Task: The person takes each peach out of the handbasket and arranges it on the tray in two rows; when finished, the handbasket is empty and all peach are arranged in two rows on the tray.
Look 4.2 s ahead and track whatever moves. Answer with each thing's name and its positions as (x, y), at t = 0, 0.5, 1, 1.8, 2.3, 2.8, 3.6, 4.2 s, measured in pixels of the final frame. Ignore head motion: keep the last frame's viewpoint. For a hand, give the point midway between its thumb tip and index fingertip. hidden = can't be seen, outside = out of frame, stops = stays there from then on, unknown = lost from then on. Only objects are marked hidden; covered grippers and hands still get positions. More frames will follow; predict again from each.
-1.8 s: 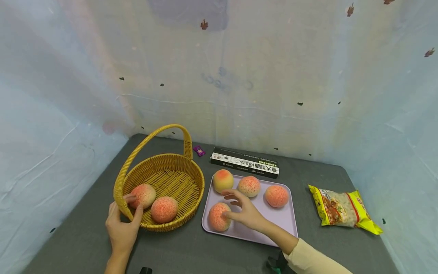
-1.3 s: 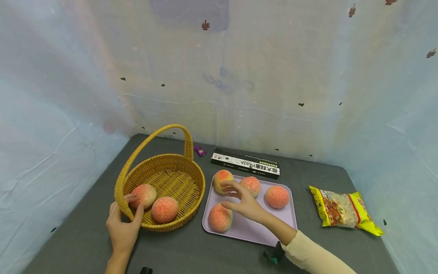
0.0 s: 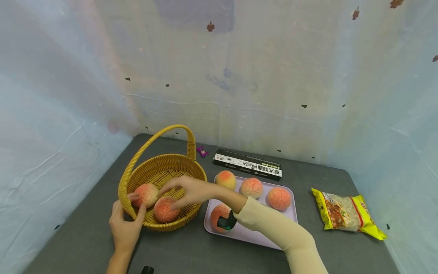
red-pink speckled peach: (166, 210) (166, 210) (166, 210) (166, 209) (173, 195) (171, 196) (172, 192) (197, 190)
right hand: (160, 203) (157, 205) (158, 210) (157, 209) (165, 193) (160, 197) (163, 191) (190, 186)

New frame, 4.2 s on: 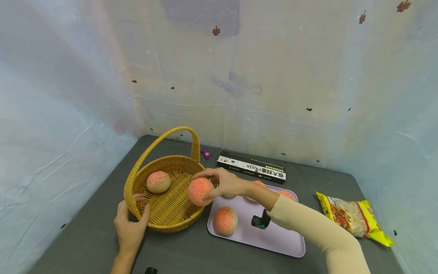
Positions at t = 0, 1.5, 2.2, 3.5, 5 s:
red-pink speckled peach: (201, 192) (261, 218) (257, 223) stops
right hand: (195, 188) (256, 213) (252, 218) (251, 220) (207, 177)

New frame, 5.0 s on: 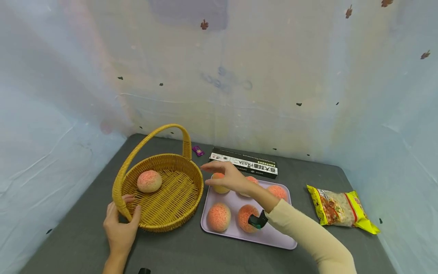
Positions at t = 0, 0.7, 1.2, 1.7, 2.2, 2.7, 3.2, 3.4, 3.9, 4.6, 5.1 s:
pale pink speckled peach: (149, 181) (149, 181) (149, 181) (149, 182) (149, 182) (148, 179) (149, 170) (158, 168) (198, 169) (261, 186) (279, 212)
right hand: (200, 175) (147, 157) (137, 167) (136, 178) (137, 182) (137, 179) (139, 169) (148, 166) (189, 167) (254, 183) (273, 207)

